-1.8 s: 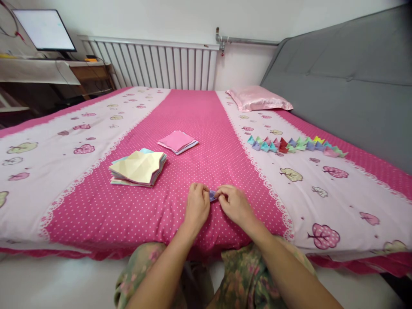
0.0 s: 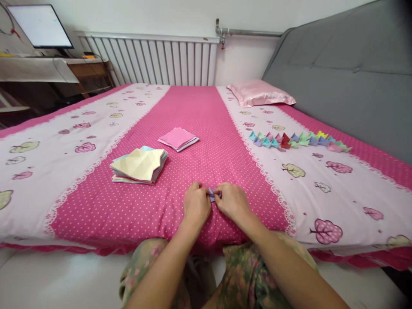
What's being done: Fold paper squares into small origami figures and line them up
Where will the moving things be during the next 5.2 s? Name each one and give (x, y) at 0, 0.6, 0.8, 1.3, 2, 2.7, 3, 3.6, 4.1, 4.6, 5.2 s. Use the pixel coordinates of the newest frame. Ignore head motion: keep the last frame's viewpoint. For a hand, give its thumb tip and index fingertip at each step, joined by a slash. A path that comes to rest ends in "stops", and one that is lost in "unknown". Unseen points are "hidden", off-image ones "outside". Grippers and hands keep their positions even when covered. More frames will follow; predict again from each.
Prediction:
purple origami boat: (212, 195) (211, 196) (211, 197) (210, 194) (209, 195) (210, 195) (209, 196) (213, 193) (209, 191) (275, 160) (332, 144)
left hand: (206, 195)/(210, 195) (205, 194)/(211, 196) (205, 193)/(211, 194) (205, 193)/(204, 195) (204, 193)/(204, 196) (204, 192)/(204, 197) (204, 192)/(204, 197) (203, 188)/(209, 188) (190, 179)/(194, 178) (220, 183)/(213, 174) (310, 189)/(301, 174)
right hand: (217, 194)/(215, 195) (213, 193)/(211, 195) (213, 194)/(210, 193) (212, 192)/(212, 194) (217, 194)/(216, 196) (215, 193)/(217, 194) (216, 193)/(216, 195) (210, 202)/(213, 191) (220, 194)/(217, 195) (291, 164)/(285, 163) (346, 144)/(340, 143)

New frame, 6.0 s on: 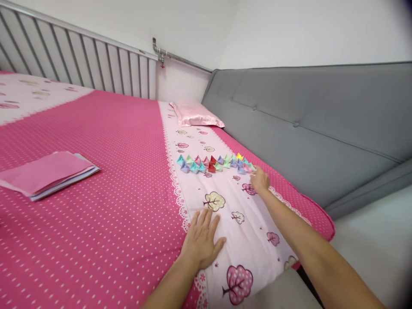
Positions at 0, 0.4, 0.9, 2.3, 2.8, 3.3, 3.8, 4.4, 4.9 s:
bright pink paper square: (44, 172) (44, 172) (44, 172) (37, 181) (76, 231) outside (100, 275) (89, 290) (112, 275)
left hand: (225, 239)/(221, 216) (227, 248)/(219, 223) outside (56, 204)/(56, 193) (60, 291)/(71, 238) outside (102, 302)/(115, 259) (69, 289)/(72, 255) outside/(51, 267)
right hand: (252, 174)/(254, 167) (235, 227)/(240, 214) (239, 243)/(243, 228) (240, 243)/(243, 229) (240, 242)/(243, 230) (236, 234)/(238, 223) (55, 295)/(90, 248) (107, 267)/(133, 233) (141, 246)/(157, 225)

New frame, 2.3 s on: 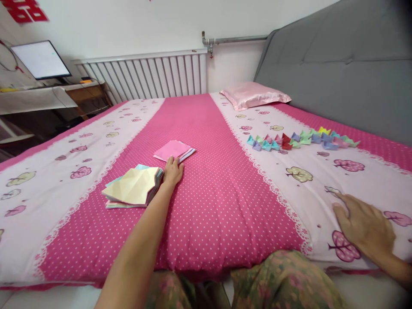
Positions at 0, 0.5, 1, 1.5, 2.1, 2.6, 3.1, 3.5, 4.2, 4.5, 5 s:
bright pink paper square: (173, 150) (219, 167) (230, 208) (224, 198) (218, 206) (226, 203) (229, 186) (205, 197) (206, 209) (211, 203) (210, 205)
left hand: (182, 164)/(179, 158) (216, 196)/(212, 173) (224, 264)/(225, 252) (226, 214)/(226, 195) (210, 202)/(202, 189) (192, 205)/(197, 191) (195, 193)/(189, 188) unknown
right hand: (337, 205)/(338, 195) (338, 203)/(340, 194) (337, 190)/(336, 184) (211, 200)/(211, 186) (224, 197)/(230, 183) (242, 189)/(247, 180) (237, 188)/(241, 177) (217, 205)/(220, 192) (211, 196)/(209, 177) (201, 209)/(199, 191) (209, 203)/(211, 186)

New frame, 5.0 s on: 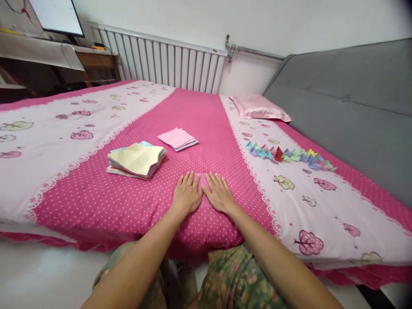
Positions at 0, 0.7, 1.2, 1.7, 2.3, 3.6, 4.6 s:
bright pink paper square: (204, 189) (206, 189) (208, 187) (208, 184) (208, 180) (209, 187) (210, 195)
left hand: (203, 187)/(199, 175) (190, 187)/(185, 171) (199, 193)/(201, 180) (204, 189)/(202, 175) (200, 184)/(202, 179) (200, 176)/(199, 173) (209, 189)/(209, 194)
right hand: (204, 186)/(207, 175) (222, 185)/(227, 175) (218, 192)/(217, 178) (217, 190)/(218, 176) (216, 186)/(217, 179) (226, 177)/(223, 176) (215, 189)/(215, 186)

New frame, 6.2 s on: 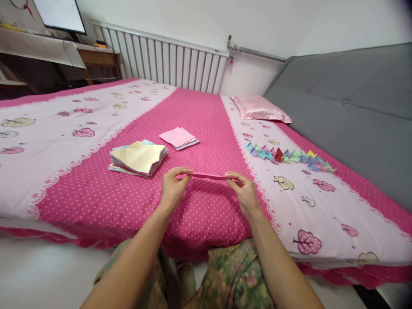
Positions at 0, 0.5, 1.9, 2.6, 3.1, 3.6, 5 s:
bright pink paper square: (209, 177) (201, 171) (208, 192) (216, 178) (214, 180) (219, 187) (217, 194)
left hand: (192, 174)/(193, 172) (181, 167)/(193, 164) (204, 177)/(212, 177) (216, 184)/(221, 182) (219, 185)/(224, 187) (220, 187)/(217, 195) (225, 197)/(216, 203)
right hand: (227, 179)/(226, 176) (219, 187)/(213, 186) (211, 192)/(208, 189) (216, 185)/(213, 182) (220, 183)/(227, 175) (225, 180)/(227, 174) (222, 180)/(216, 183)

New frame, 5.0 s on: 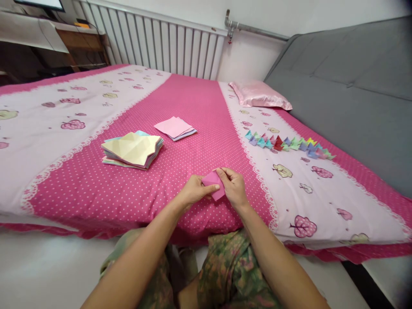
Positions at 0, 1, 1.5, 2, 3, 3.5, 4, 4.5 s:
bright pink paper square: (214, 185) (217, 182) (209, 176) (198, 182) (206, 176) (207, 177) (204, 170) (206, 168)
left hand: (222, 187)/(213, 193) (207, 168)/(216, 183) (205, 173)/(209, 180) (192, 169)/(189, 170) (196, 177)/(196, 177) (200, 184)/(195, 180) (194, 178)/(198, 175) (200, 176)/(196, 178)
right hand: (219, 170)/(213, 173) (225, 167)/(218, 173) (214, 173)/(214, 161) (196, 193)/(196, 175) (212, 180)/(217, 165) (212, 181)/(219, 164) (214, 178)/(213, 164) (222, 175)/(218, 172)

